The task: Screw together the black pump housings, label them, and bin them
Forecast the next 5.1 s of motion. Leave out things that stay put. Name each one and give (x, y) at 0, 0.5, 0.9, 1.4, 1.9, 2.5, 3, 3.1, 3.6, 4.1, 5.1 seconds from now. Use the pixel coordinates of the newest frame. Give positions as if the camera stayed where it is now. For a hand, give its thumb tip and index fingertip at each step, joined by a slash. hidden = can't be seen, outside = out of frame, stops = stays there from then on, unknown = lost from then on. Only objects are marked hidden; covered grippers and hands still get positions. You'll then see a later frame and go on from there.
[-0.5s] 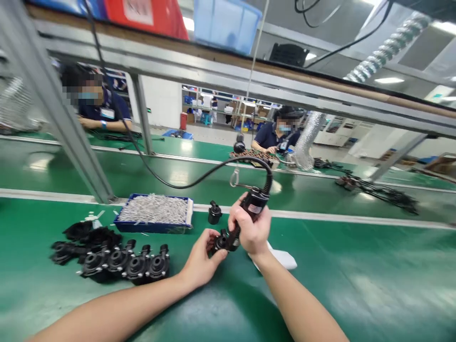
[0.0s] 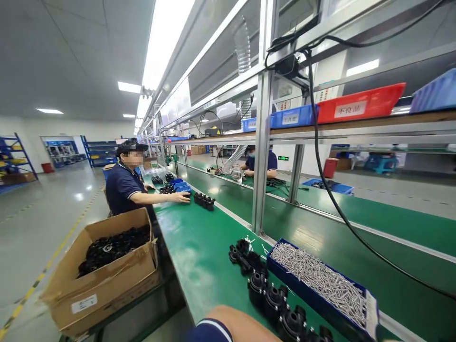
black pump housing: (318, 337) outside outside outside outside outside outside outside outside outside outside

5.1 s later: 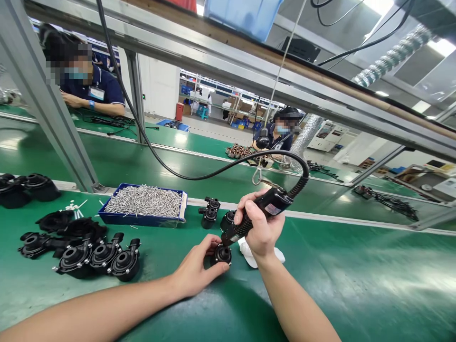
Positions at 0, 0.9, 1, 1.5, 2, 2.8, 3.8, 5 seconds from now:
black electric screwdriver: (262, 210) (244, 209) (245, 208) (262, 209) (261, 210) (261, 210) (249, 208) (292, 216)
black pump housing: (222, 256) (221, 255) (221, 255) (215, 242) (214, 241) (215, 241) (213, 241) (193, 216)
black pump housing: (125, 262) (125, 262) (125, 262) (125, 262) (125, 262) (125, 262) (125, 262) (194, 292)
left hand: (227, 265)/(223, 249) (229, 267)/(219, 244) (228, 268)/(219, 244) (220, 248)/(216, 235) (221, 248)/(216, 236) (220, 248)/(216, 238) (219, 250)/(215, 240) (188, 290)/(216, 270)
right hand: (247, 200)/(255, 200) (227, 201)/(235, 203) (228, 200)/(236, 202) (248, 200)/(255, 199) (245, 201)/(252, 199) (247, 201)/(254, 199) (232, 203)/(240, 204) (268, 204)/(275, 204)

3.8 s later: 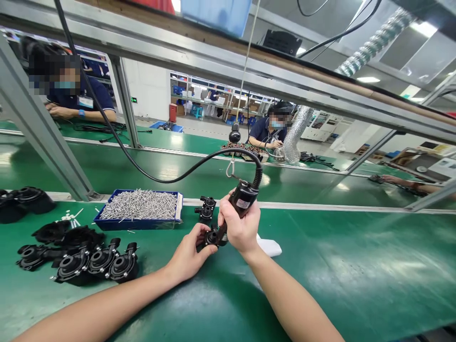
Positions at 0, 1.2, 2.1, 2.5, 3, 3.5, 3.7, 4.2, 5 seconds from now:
black electric screwdriver: (238, 204) (277, 208) (280, 210) (274, 208) (274, 206) (294, 213) (300, 211) (296, 209) (296, 211)
black pump housing: (209, 239) (187, 216) stops
black pump housing: (124, 266) (192, 291) (207, 242) (210, 256) (221, 262) stops
silver screw: hidden (220, 229) (220, 229) (220, 229) (220, 229) (213, 229) (211, 229) (210, 244) (230, 251)
left hand: (216, 247)/(212, 238) (187, 288)/(214, 267) (210, 245)/(204, 229) (212, 267)/(209, 242) (204, 265)/(214, 242) (206, 224)/(205, 227) (203, 227)/(203, 230) (205, 238)/(209, 241) (229, 246)/(232, 252)
right hand: (222, 200)/(230, 201) (254, 199)/(261, 198) (258, 199)/(268, 197) (253, 198)/(258, 197) (253, 197)/(262, 195) (265, 202)/(276, 199) (270, 204)/(280, 200) (264, 202)/(279, 199) (264, 202)/(279, 198)

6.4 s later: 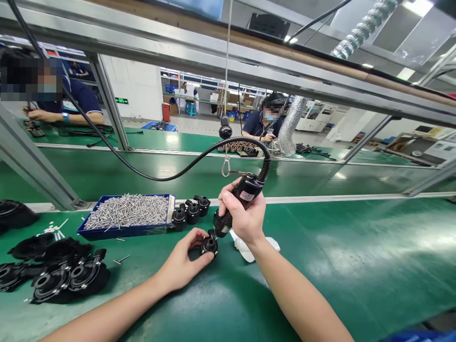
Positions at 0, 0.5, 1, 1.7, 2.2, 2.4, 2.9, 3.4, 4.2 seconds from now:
black electric screwdriver: (239, 199) (240, 201) (232, 201) (235, 209) (224, 207) (222, 207) (218, 212) (230, 202) (222, 199)
right hand: (223, 192)/(234, 189) (225, 192)/(234, 189) (213, 195)/(224, 194) (213, 201)/(224, 196) (204, 202)/(215, 198) (200, 203)/(211, 200) (194, 208)/(206, 208) (213, 190)/(225, 190) (204, 193)/(218, 191)

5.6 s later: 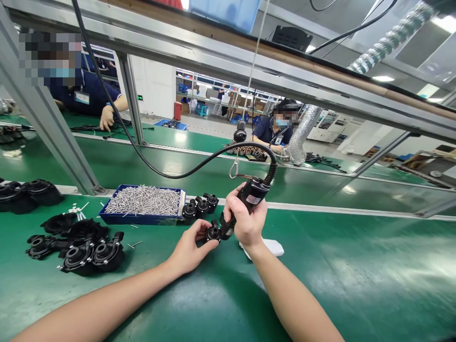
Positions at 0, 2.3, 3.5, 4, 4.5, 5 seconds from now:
black pump housing: (213, 234) (210, 219) stops
black pump housing: (108, 254) (171, 267) (210, 243) stops
black pump housing: (78, 257) (117, 273) (117, 266) stops
left hand: (217, 242)/(212, 232) (166, 273)/(169, 252) (215, 250)/(209, 239) stops

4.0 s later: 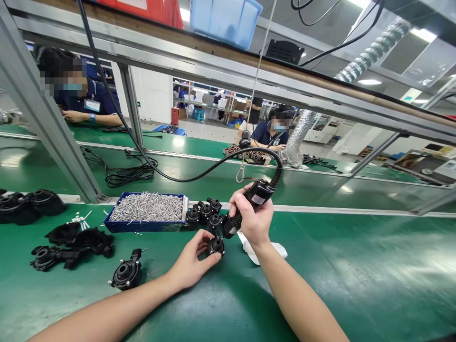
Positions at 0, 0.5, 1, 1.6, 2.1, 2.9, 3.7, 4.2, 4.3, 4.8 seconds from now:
black electric screwdriver: (249, 203) (244, 200) (243, 202) (243, 210) (239, 214) (231, 216) (244, 205) (233, 206) (233, 206) (240, 209)
left hand: (220, 255)/(213, 244) (222, 255)/(213, 245) (223, 257)/(213, 245) (224, 259)/(216, 248) (224, 259)/(216, 249) (226, 258)/(219, 244) (225, 263)/(219, 247) stops
right hand: (236, 194)/(245, 192) (227, 194)/(237, 193) (227, 195)/(236, 195) (225, 202)/(233, 200) (221, 206)/(230, 203) (211, 212)/(218, 217) (229, 196)/(237, 196) (214, 201)/(225, 199) (214, 202)/(225, 200) (224, 199)/(234, 199)

